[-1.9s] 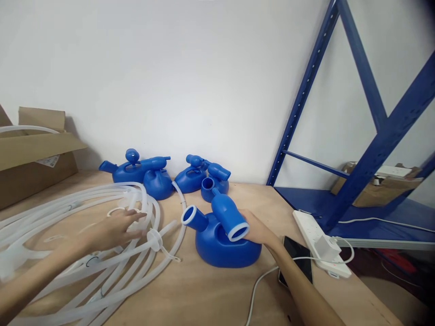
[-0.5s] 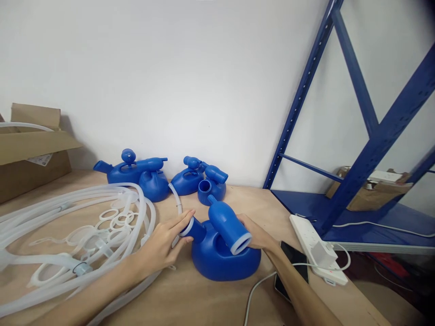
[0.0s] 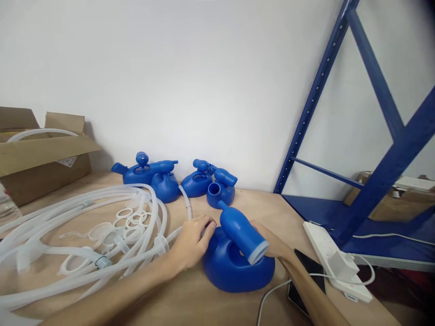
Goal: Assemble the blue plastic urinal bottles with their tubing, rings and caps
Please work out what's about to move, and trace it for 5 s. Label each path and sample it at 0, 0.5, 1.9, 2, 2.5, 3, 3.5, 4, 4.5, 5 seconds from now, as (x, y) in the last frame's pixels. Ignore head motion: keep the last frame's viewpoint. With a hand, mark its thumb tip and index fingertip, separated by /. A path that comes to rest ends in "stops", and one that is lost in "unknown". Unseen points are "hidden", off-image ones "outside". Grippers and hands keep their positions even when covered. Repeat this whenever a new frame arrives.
blue urinal bottle: (235, 267) (236, 269) (237, 259) (237, 259) (238, 261) (239, 260) stops
white corrugated tube with connector cap: (95, 275) (95, 275) (94, 234) (98, 214) (117, 191) (131, 178) (128, 182) (135, 203) (140, 214) (118, 201)
left hand: (215, 221)/(216, 232) (214, 244)/(218, 240) (176, 229)/(188, 206) (174, 221)/(187, 201) (201, 211)/(205, 204) (208, 207)/(216, 213) (215, 232)/(215, 221) (214, 228)/(212, 206) (211, 221)/(214, 209) (216, 222)/(209, 205)
right hand: (240, 250)/(237, 235) (239, 245)/(236, 241) (237, 240)/(231, 226) (237, 240)/(232, 227) (237, 246)/(232, 228) (237, 250)/(231, 227) (234, 244)/(232, 230) (236, 244)/(233, 229) stops

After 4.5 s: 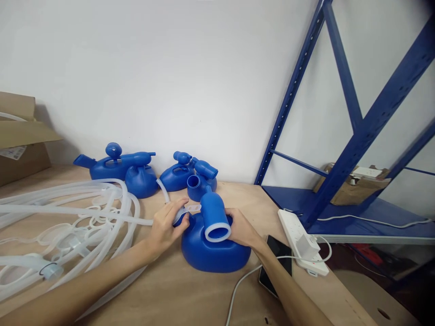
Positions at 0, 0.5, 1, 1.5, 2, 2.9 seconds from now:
white corrugated tube with connector cap: (78, 211) (54, 197) (60, 196) (51, 166) (53, 170) (64, 163)
left hand: (186, 214)/(189, 202) (191, 215)/(185, 198) (188, 209)/(178, 211) (195, 213)/(196, 204) (200, 216)/(198, 210) (198, 217)/(194, 217)

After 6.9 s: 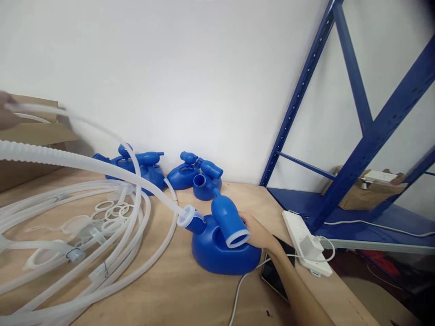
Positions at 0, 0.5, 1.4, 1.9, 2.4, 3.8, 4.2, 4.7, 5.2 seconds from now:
blue urinal bottle: (224, 254) (226, 253) (225, 251) (227, 252) (226, 250) (209, 217) stops
blue funnel receiver with white rim: (228, 220) (228, 220) (228, 220) (228, 220) (231, 221) (234, 204) (234, 198) (234, 196) (227, 191)
white corrugated tube with connector cap: hidden hidden (112, 198) (123, 204) (125, 207) (126, 192) (126, 206) (128, 199) (125, 198)
right hand: (225, 233)/(219, 221) (223, 235)/(222, 198) (223, 234)/(220, 198) (225, 237)/(218, 208) (227, 248)/(227, 199) (231, 215)/(256, 198) (235, 207)/(250, 200) (236, 207)/(250, 197) (232, 201)/(239, 190)

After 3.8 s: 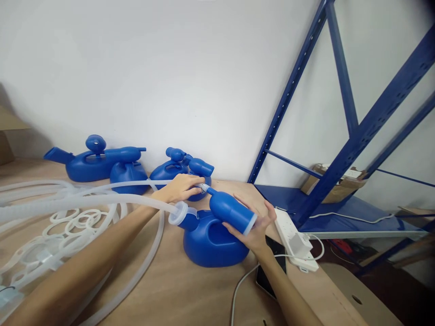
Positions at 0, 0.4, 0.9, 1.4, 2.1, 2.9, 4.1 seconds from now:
blue funnel receiver with white rim: (231, 211) (231, 203) (230, 201) (223, 196) (218, 197) (220, 196) (223, 190)
white corrugated tube with connector cap: (92, 200) (92, 218) (96, 210) (90, 208) (76, 200) (79, 191) hidden
left hand: (205, 188)/(200, 191) (207, 182)/(198, 192) (209, 179)/(196, 192) (206, 175)/(193, 188) (205, 176)/(195, 188) (203, 186)/(201, 195) unknown
right hand: (225, 221)/(253, 202) (229, 211)/(245, 202) (230, 210)/(243, 199) (227, 204)/(233, 192) (217, 200)/(209, 183) (219, 194)/(213, 182) (223, 189)/(217, 176)

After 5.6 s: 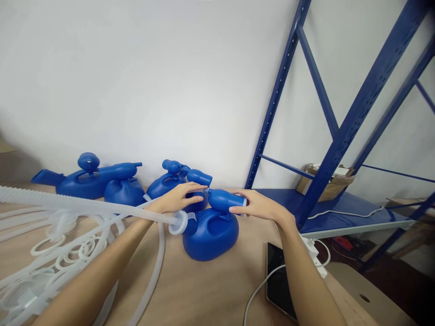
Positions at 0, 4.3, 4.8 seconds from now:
blue funnel receiver with white rim: (225, 201) (220, 191) (208, 195)
white corrugated tube with connector cap: (88, 206) (76, 260) (76, 260)
translucent cap with strap: hidden (30, 240) (60, 256)
left hand: (204, 198)/(210, 187) (27, 226)/(29, 226) unknown
right hand: (228, 209)/(222, 192) (218, 206)/(219, 178) (207, 208)/(203, 178)

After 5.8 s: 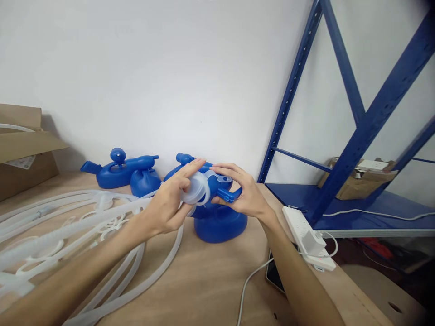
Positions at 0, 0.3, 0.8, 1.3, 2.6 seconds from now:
blue funnel receiver with white rim: (217, 183) (222, 180) (224, 186) (222, 190) (209, 177)
translucent cap with strap: (196, 188) (204, 183) (211, 177) (215, 196) (199, 188)
left hand: (193, 199)/(193, 198) (202, 174)/(195, 187) (213, 176)/(221, 162) (225, 197)/(232, 186) (216, 183)/(221, 183)
right hand: (208, 199)/(208, 169) (214, 196)/(213, 166) (211, 200)/(212, 175) (217, 198)/(213, 174) (219, 190)/(221, 189)

